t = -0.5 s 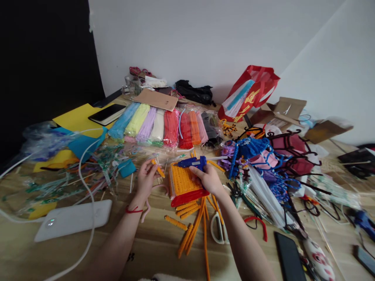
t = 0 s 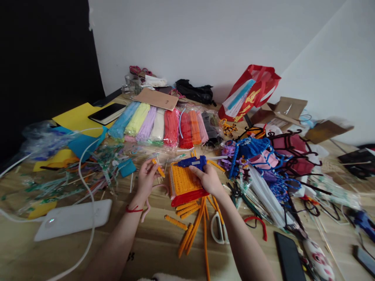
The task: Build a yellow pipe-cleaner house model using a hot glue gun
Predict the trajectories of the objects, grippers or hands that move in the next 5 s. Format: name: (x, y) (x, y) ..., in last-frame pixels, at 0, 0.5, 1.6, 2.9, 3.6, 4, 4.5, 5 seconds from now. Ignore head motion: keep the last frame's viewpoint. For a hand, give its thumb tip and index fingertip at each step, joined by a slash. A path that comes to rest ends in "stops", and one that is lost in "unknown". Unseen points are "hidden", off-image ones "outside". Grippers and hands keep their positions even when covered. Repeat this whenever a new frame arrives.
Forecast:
blue hot glue gun: (195, 163) (196, 162) (217, 164) (221, 172) (225, 165) (220, 173) (207, 171) (209, 172)
short yellow pipe-cleaner piece: (159, 168) (160, 168) (159, 158) (176, 152) (182, 156) stops
left hand: (159, 165)/(155, 161) (159, 165)/(155, 161) (159, 155)/(155, 153) (179, 156)/(176, 152) (182, 161)/(181, 156) (180, 162)/(181, 158) stops
right hand: (190, 167)/(196, 177) (191, 166)/(197, 174) (217, 163)/(211, 171) (223, 174)/(217, 179) (218, 167)/(215, 170) (211, 172)/(214, 177) (212, 171)/(210, 181) (178, 157)/(180, 157)

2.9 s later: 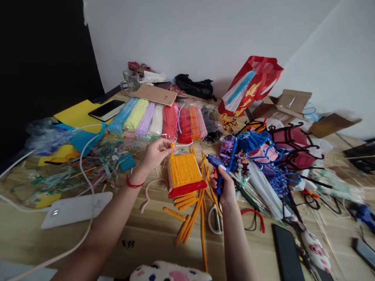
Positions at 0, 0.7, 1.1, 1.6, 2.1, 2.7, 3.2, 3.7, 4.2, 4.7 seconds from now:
blue hot glue gun: (217, 165) (221, 158) (217, 167) (205, 165) (208, 167) stops
short yellow pipe-cleaner piece: (172, 146) (178, 150) (179, 153) (178, 152) (178, 151) (183, 155) (182, 156) (178, 157) (176, 155) (175, 156)
left hand: (175, 150)/(172, 146) (178, 155)/(177, 150) (176, 156)/(178, 152) (176, 156)/(176, 152) (174, 155)/(177, 153) (174, 170)/(172, 156) (174, 169)/(171, 155) (167, 158)/(170, 155) (172, 156)/(174, 157) (170, 154)/(173, 157)
right hand: (219, 167)/(214, 172) (214, 160)/(211, 164) (209, 166)/(212, 171) (210, 165)/(208, 175) (174, 150)/(176, 151) (180, 154)/(180, 156) (179, 156)/(178, 157) (177, 156)/(178, 159) stops

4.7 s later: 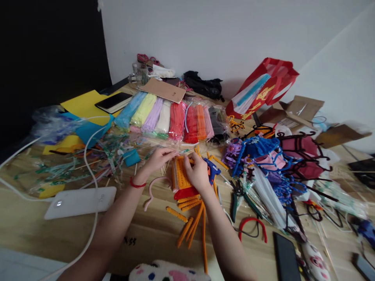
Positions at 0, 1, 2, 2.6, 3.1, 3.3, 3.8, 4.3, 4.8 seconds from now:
short yellow pipe-cleaner piece: (182, 155) (182, 157) (191, 159) (193, 157) stops
short yellow pipe-cleaner piece: (177, 215) (177, 215) (177, 215) (177, 215) (173, 215) (202, 203) (213, 171) (204, 168) (201, 167)
left hand: (177, 154)/(180, 157) (176, 154)/(180, 156) (187, 160)/(198, 156) (186, 158)/(195, 159) stops
right hand: (186, 157)/(185, 161) (184, 160)/(184, 162) (193, 162)/(193, 159) (221, 187)/(221, 192) (176, 222)/(171, 217) (201, 203)/(201, 203) (213, 172)/(210, 169) (204, 170)/(202, 169) (202, 170)/(200, 170)

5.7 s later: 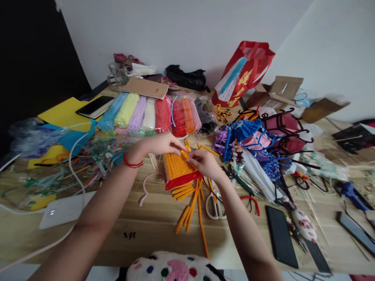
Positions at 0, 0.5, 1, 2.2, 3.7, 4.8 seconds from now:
short yellow pipe-cleaner piece: (182, 151) (183, 152) (185, 153) (169, 150) (172, 144) (175, 150)
short yellow pipe-cleaner piece: (187, 157) (187, 157) (193, 157) (175, 155) (180, 152) (186, 152)
left hand: (180, 154)/(187, 152) (184, 154)/(188, 154) (183, 153)/(187, 154) (165, 147)/(168, 147) (166, 143)/(167, 143) (166, 151)/(167, 152)
right hand: (188, 160)/(186, 160) (188, 160)/(186, 160) (192, 156)/(192, 153) (175, 152)/(172, 152) (183, 141)/(179, 145) (193, 148)/(189, 152)

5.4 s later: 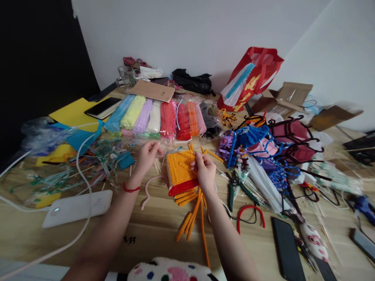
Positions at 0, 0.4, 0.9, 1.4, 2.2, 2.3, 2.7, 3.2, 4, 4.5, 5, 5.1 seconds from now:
short yellow pipe-cleaner piece: hidden hidden hidden (176, 146) (177, 148) (177, 149) (179, 153) stops
short yellow pipe-cleaner piece: (192, 157) (193, 152) (181, 173) (188, 168) (204, 163) (203, 162) (195, 164) (195, 166) (199, 170) (181, 215) stops
left hand: (160, 144)/(160, 148) (157, 175)/(157, 179) (172, 178)/(179, 173) (174, 151)/(175, 150) (173, 151)/(176, 149) (173, 151)/(176, 149) (174, 154)/(177, 152) stops
right hand: (197, 153)/(194, 158) (201, 153)/(197, 154) (181, 173)/(180, 173) (194, 172)/(192, 170) (203, 170)/(201, 171) (202, 171)/(200, 171) (198, 172)/(195, 171) (199, 171)/(195, 172) (204, 174)/(200, 173) (211, 178)/(208, 185) (202, 164)/(209, 166) (206, 163)/(211, 167)

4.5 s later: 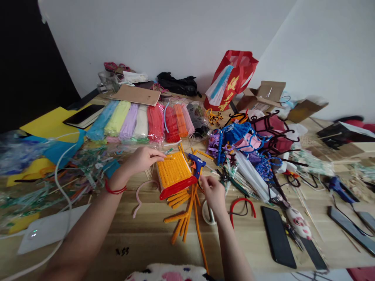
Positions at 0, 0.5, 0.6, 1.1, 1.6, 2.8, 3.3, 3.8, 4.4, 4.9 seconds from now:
blue hot glue gun: (197, 163) (198, 159) (198, 160) (187, 150) (176, 155) stops
short yellow pipe-cleaner piece: (169, 158) (168, 158) (167, 158) (151, 145) (151, 148) (153, 149) (153, 150) (152, 150) (152, 150) (149, 149)
left hand: (163, 158)/(166, 158) (162, 158)/(165, 158) (162, 159)/(165, 158) (154, 149)/(152, 147) (154, 151)/(151, 147) (154, 153)/(152, 148) (155, 153)/(152, 149) (155, 154)/(152, 150) (154, 153)/(152, 149) (151, 152)/(148, 149)
right hand: (201, 177)/(200, 184) (192, 164)/(200, 166) (196, 163)/(202, 166) (188, 162)/(194, 156) (181, 165)/(184, 162) (183, 165)/(183, 163) (184, 164)/(183, 162) (184, 165)/(184, 166) (184, 164)/(184, 166) (185, 164)/(185, 154)

